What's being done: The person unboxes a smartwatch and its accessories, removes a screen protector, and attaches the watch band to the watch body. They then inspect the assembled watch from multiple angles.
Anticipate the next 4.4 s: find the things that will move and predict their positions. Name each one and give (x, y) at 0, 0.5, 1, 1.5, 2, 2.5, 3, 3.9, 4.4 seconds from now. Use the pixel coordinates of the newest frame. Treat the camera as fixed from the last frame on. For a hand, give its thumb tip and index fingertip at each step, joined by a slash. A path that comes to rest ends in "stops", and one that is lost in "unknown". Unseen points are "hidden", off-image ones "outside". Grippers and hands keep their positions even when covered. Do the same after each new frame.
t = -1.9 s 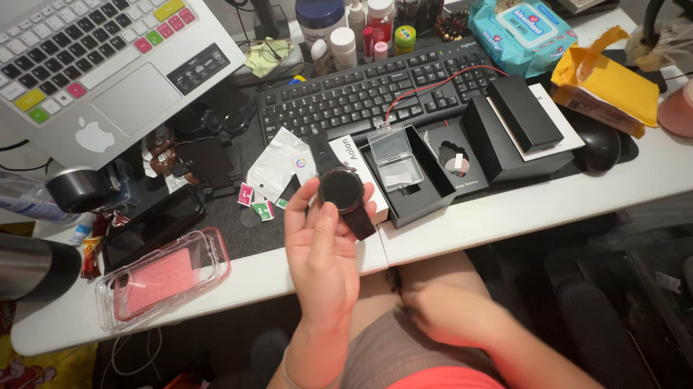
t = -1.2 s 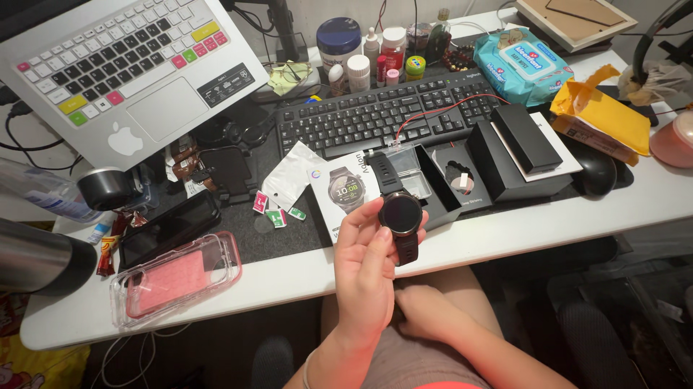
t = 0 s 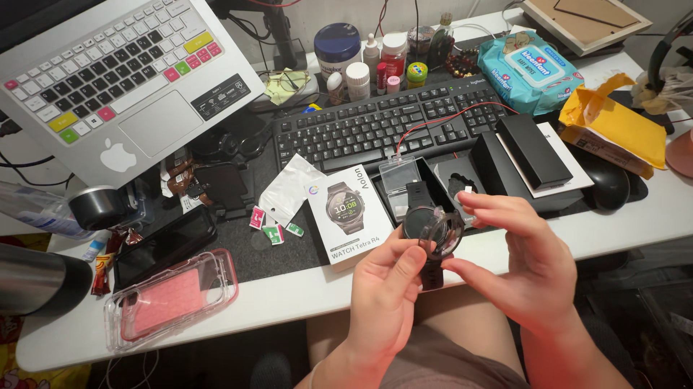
black smartwatch with strap: (423, 226) (432, 235) (441, 242) (432, 241) (439, 252) (446, 254) (446, 258) (440, 253) (449, 250)
translucent round watch protector case: (444, 234) (452, 250) (461, 259) (469, 263) (507, 250) (483, 254) (480, 258) (490, 264) (470, 265)
left hand: (414, 250)/(429, 244) (417, 257)/(437, 256) (428, 273)/(447, 269) (406, 269)/(394, 244) (416, 274)/(399, 235) (433, 286)/(417, 240) (436, 290)/(417, 244) (439, 296)/(446, 276) (442, 282)/(454, 288)
right hand: (445, 268)/(473, 209) (441, 276)/(479, 224) (454, 284)/(496, 240) (460, 284)/(500, 238) (493, 271)/(546, 225) (491, 282)/(497, 221) (479, 289)/(501, 229) (497, 298)/(512, 236) (445, 297)/(505, 246)

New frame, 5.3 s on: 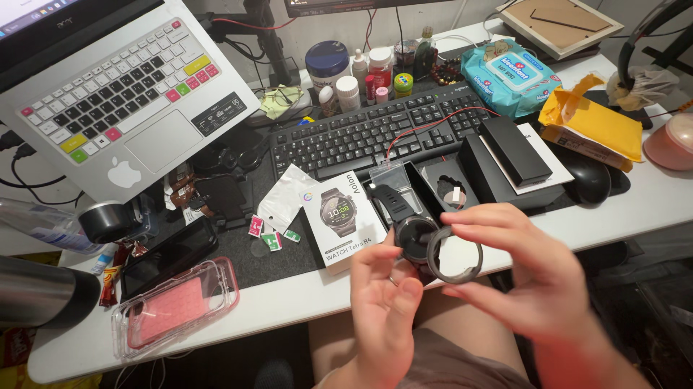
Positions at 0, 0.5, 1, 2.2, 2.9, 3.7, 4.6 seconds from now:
black smartwatch with strap: (417, 238) (428, 251) (434, 260) (433, 263) (432, 264) (427, 254) (410, 239)
translucent round watch protector case: (455, 256) (441, 255) (444, 261) (440, 267) (440, 267) (431, 259) (410, 242)
left hand: (410, 283)/(397, 250) (414, 283)/(390, 232) (429, 293)/(402, 242) (431, 297)/(406, 256) (428, 290)/(405, 254) (407, 274)/(401, 230) (394, 242)/(383, 215)
right hand: (446, 292)/(456, 227) (421, 280)/(459, 233) (421, 281)/(469, 246) (462, 260)/(459, 244) (462, 260)/(457, 246) (446, 269)/(454, 250) (424, 252)/(416, 218)

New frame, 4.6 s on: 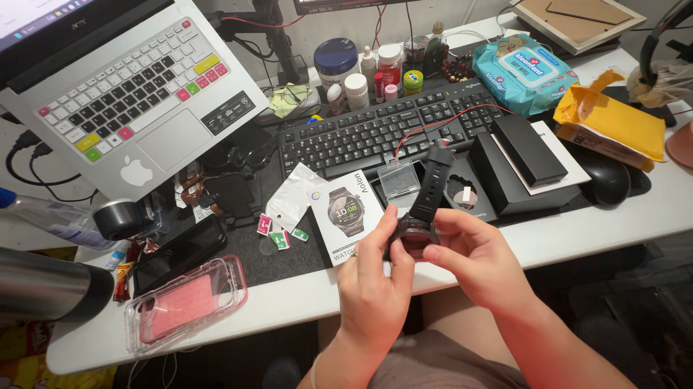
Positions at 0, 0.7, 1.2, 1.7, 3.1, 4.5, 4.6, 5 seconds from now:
black smartwatch with strap: (414, 239) (428, 253) (417, 245) (417, 243) (424, 250) (424, 243) (423, 243) (432, 237)
translucent round watch protector case: (414, 242) (428, 257) (417, 245) (418, 243) (423, 251) (422, 243) (421, 243) (430, 236)
left hand: (398, 242)/(386, 215) (403, 256)/(400, 231) (404, 247)/(398, 226) (423, 263)/(416, 226) (425, 274)/(417, 262) (410, 264)/(407, 234) (407, 265)/(406, 235) (423, 263)/(420, 236)
right hand: (428, 252)/(420, 217) (434, 273)/(435, 235) (438, 233)/(404, 229) (444, 226)/(408, 233) (440, 257)/(422, 218) (441, 252)/(440, 224) (441, 253)/(440, 224) (444, 245)/(442, 220)

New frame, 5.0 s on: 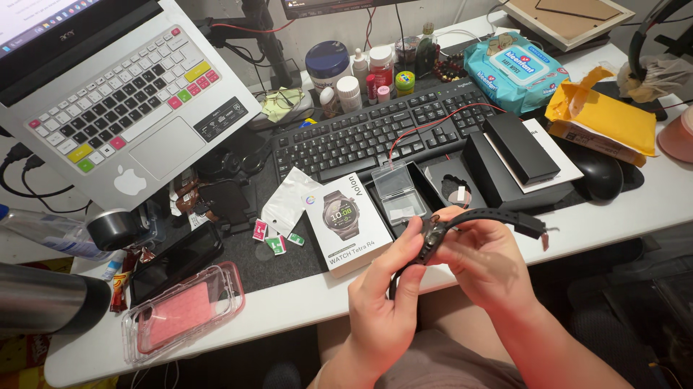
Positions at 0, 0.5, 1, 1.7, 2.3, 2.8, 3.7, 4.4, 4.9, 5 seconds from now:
left hand: (420, 266)/(417, 239) (416, 263)/(415, 221) (421, 259)/(417, 222) (406, 248)/(395, 222) (403, 248)/(395, 230) (422, 254)/(403, 225) (415, 247)/(410, 235) (419, 255)/(418, 244) (416, 251)/(420, 237) (422, 252)/(420, 235)
right hand: (442, 247)/(439, 221) (439, 244)/(437, 216) (444, 248)/(431, 212) (439, 253)/(429, 223) (437, 253)/(430, 225) (437, 254)/(433, 224) (444, 257)/(433, 233) (453, 248)/(443, 227) (458, 250)/(440, 227) (460, 241)/(444, 218)

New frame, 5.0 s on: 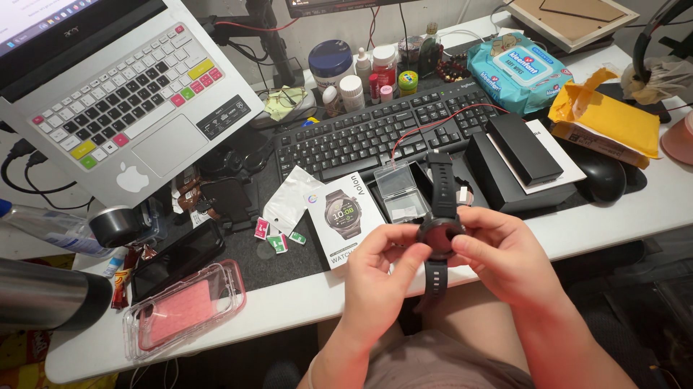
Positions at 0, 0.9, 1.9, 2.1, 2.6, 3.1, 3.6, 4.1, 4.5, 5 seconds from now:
black smartwatch with strap: (441, 237) (444, 244) (428, 242) (428, 248) (432, 255) (429, 264) (425, 273) (433, 271) (413, 255) (430, 261)
translucent round watch protector case: (441, 238) (444, 246) (428, 244) (428, 250) (432, 258) (429, 266) (425, 275) (433, 274) (413, 258) (430, 263)
left hand: (423, 251)/(421, 234) (430, 261)/(424, 240) (402, 248)/(403, 232) (403, 251)/(408, 235) (414, 261)/(420, 239) (396, 258)/(414, 244) (396, 268)/(412, 258) (400, 267)/(421, 254) (379, 247)/(398, 238) (397, 263)/(341, 215)
right hand: (461, 241)/(445, 217) (460, 261)/(446, 233) (449, 258)/(450, 234) (451, 261)/(448, 241) (447, 275)/(449, 247) (445, 281)/(458, 255) (440, 289)/(450, 266) (440, 293)/(453, 269) (430, 276)/(441, 250) (462, 270)/(463, 256)

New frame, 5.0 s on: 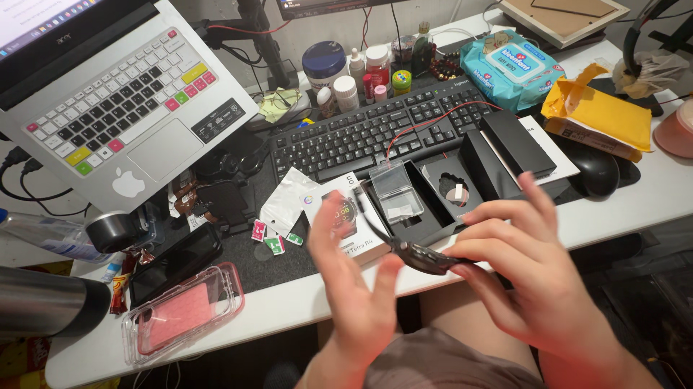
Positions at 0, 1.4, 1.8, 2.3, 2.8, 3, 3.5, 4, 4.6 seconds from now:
black smartwatch with strap: (424, 258) (468, 272) (471, 278) (477, 288) (470, 294) (470, 291) (465, 278) (470, 274) (465, 280)
translucent round watch protector case: (424, 260) (468, 277) (471, 282) (477, 291) (471, 297) (471, 295) (467, 282) (470, 278) (466, 284)
left hand: (390, 260)/(334, 214) (456, 271)/(450, 260) (474, 296)/(458, 274) (470, 313)/(457, 292) (457, 302)/(453, 295) (457, 289)/(456, 287) (452, 282)/(452, 279) (449, 277)/(456, 270) (446, 282)/(449, 275)
right hand: (456, 266)/(456, 252) (488, 257)/(469, 261) (500, 253)/(479, 262) (502, 263)/(479, 276) (495, 278)/(472, 280) (492, 272)/(473, 274) (482, 260)/(464, 270) (489, 242)/(469, 261) (487, 246)/(464, 256)

